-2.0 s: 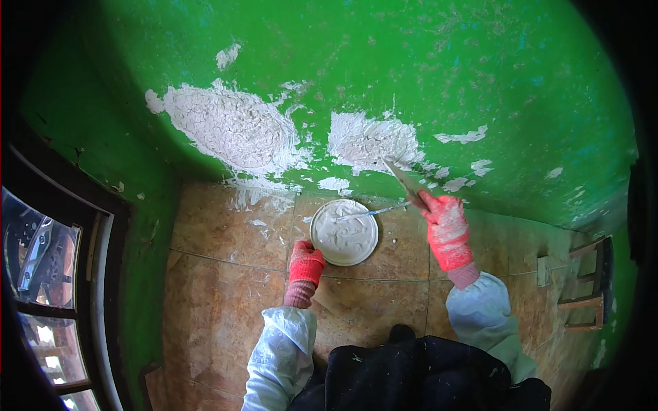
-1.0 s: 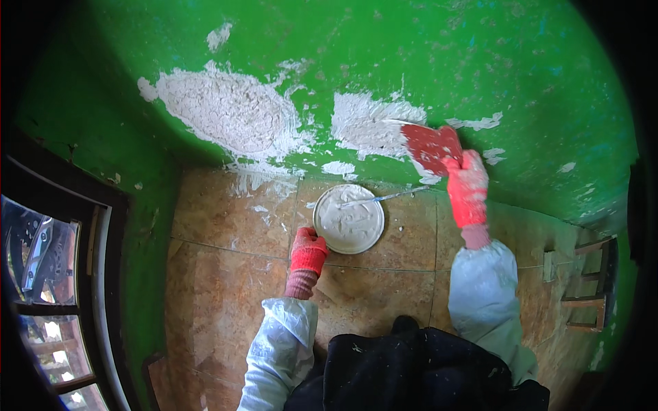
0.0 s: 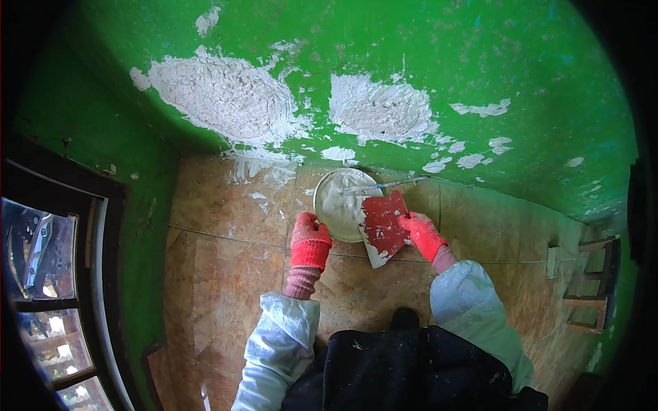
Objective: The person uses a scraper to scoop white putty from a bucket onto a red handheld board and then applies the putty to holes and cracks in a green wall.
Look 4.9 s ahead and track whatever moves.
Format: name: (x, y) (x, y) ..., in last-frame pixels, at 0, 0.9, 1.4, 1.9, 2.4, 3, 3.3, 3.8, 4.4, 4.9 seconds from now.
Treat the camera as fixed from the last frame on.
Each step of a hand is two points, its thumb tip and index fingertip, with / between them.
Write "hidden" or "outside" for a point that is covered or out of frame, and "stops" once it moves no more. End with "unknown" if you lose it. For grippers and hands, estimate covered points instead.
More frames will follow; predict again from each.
red plastic putty scraper: (383, 227) (382, 231) (403, 178) (425, 138) (430, 133) (437, 142) (431, 133) (432, 134) (437, 122) (419, 132)
left hand: (323, 225)/(317, 220) (370, 267)/(370, 265) (404, 212)/(401, 220) (389, 234)/(389, 236) (365, 236)/(366, 242) (357, 235)/(357, 242) stops
right hand: (402, 218)/(399, 220) (402, 237)/(404, 223) (432, 200)/(423, 179) (455, 158)/(452, 149) (448, 160)/(450, 150) (456, 164)/(456, 155) (449, 154)/(449, 147) (445, 156)/(447, 149) (458, 145)/(459, 138) (443, 151)/(445, 148)

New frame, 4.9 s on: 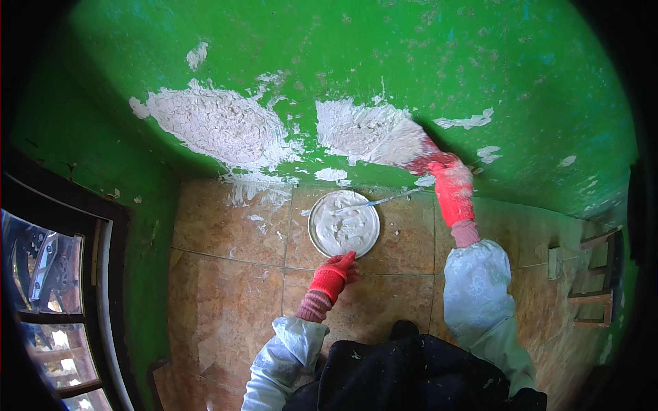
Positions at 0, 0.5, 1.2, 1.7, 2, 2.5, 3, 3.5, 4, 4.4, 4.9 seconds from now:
red plastic putty scraper: (407, 148) (423, 144) (426, 142) (443, 154) (434, 147) (429, 150) (426, 153) (433, 166) (416, 159) (430, 179) (408, 220)
left hand: (351, 253)/(352, 257) (351, 253)/(351, 257) (352, 254)/(351, 257) (353, 253)/(352, 257) (354, 254)/(354, 256) (356, 254)/(356, 256) (360, 254)/(360, 257) (364, 255)/(365, 258) (368, 256)/(368, 259) (386, 253)/(388, 254) (410, 258)/(414, 264)
right hand: (431, 165)/(434, 162) (446, 163)/(447, 158) (445, 159)/(446, 150) (461, 177)/(464, 166) (452, 170)/(456, 160) (445, 173)/(447, 164) (443, 176)/(446, 166) (447, 191)/(449, 181) (430, 182)/(434, 173) (442, 207)/(444, 199) (430, 244)/(425, 224)

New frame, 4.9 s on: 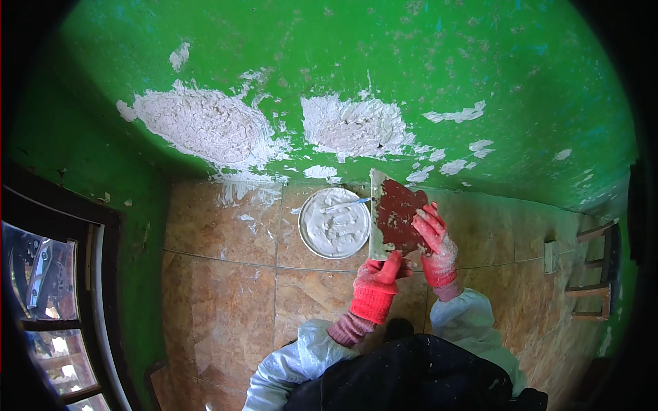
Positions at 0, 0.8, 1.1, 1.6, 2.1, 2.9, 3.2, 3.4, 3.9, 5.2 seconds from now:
red plastic putty scraper: (398, 217) (397, 174) (411, 167) (416, 179) (411, 177) (400, 204) (383, 225) (389, 226) (372, 233) (360, 248)
left hand: (400, 256)/(405, 262) (388, 253)/(387, 243) (386, 253)/(386, 245) (381, 258)/(381, 250) (381, 259)/(381, 253) (379, 264)/(380, 259) (336, 267)/(329, 261) (317, 252)/(312, 246) (312, 245)/(315, 247) (354, 281)/(353, 278)
right hand: (421, 240)/(416, 221) (418, 182)/(415, 174) (427, 171)/(426, 162) (438, 184)/(438, 181) (433, 182)/(433, 177) (423, 201)/(422, 199) (403, 211)/(409, 213) (404, 210)/(409, 212) (388, 218)/(393, 223) (378, 242)/(373, 238)

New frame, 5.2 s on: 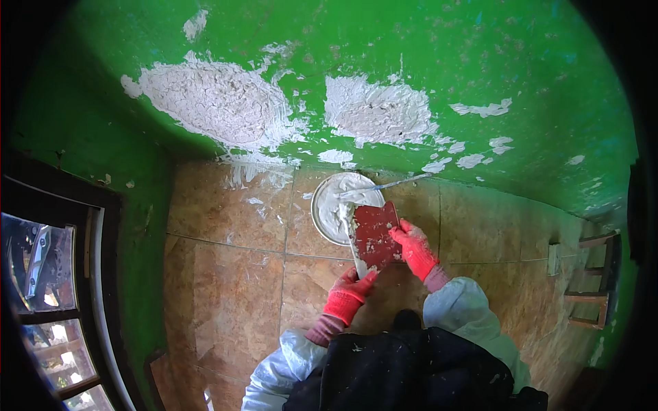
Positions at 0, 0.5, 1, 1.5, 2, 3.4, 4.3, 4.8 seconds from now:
red plastic putty scraper: (374, 236) (383, 230) (385, 233) (399, 223) (423, 123) (452, 135) (452, 127) (446, 133)
left hand: (367, 270)/(366, 267) (373, 270)/(375, 267) (320, 233)/(319, 227) (344, 246)/(330, 230) (336, 239)/(334, 231) (344, 260)/(338, 240) (345, 258)/(341, 242) (351, 263)/(343, 244)
right hand: (393, 231)/(387, 227) (407, 240)/(396, 226) (407, 238)/(396, 224) (418, 231)/(411, 215) (450, 143)/(449, 129) (463, 161)/(460, 158) (468, 152)/(467, 145) (461, 155)/(462, 146)

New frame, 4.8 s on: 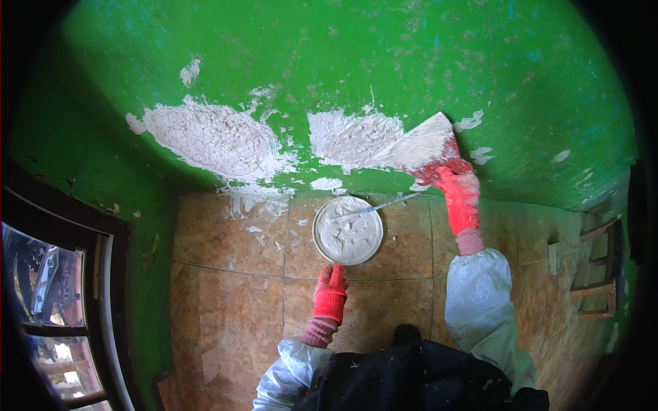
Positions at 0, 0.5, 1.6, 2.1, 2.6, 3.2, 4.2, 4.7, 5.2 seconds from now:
red plastic putty scraper: (426, 151) (428, 134) (438, 184) (404, 200) (398, 172) (409, 164) (416, 179) (404, 229) (398, 248)
left hand: (348, 283)/(339, 266) (348, 283)/(342, 265) (400, 267)/(394, 257) (399, 227)/(402, 231) (407, 225)/(405, 221) (400, 249)/(400, 251) (393, 253)/(394, 255) (346, 267)/(334, 265) (328, 256)/(328, 254)
right hand: (442, 170)/(443, 162) (446, 158)/(450, 149) (449, 213)/(449, 205) (428, 236)/(436, 222) (416, 188)/(412, 179) (421, 171)/(427, 167) (431, 184)/(431, 180) (419, 219)/(425, 212) (409, 233)/(411, 235)

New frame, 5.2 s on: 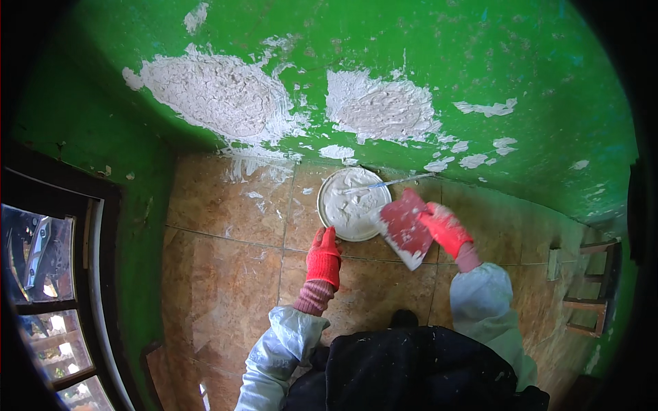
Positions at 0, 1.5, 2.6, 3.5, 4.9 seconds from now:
red plastic putty scraper: (406, 228) (395, 216) (438, 108) (417, 102) (370, 124)
left hand: (331, 229)/(331, 227) (365, 260)/(378, 254) (345, 245)/(335, 229) (345, 244)/(339, 228) (337, 238)/(337, 232)
right hand: (420, 215)/(421, 217) (423, 233)/(409, 213) (452, 140)/(450, 134) (441, 129)/(441, 125) (390, 145)/(405, 139)

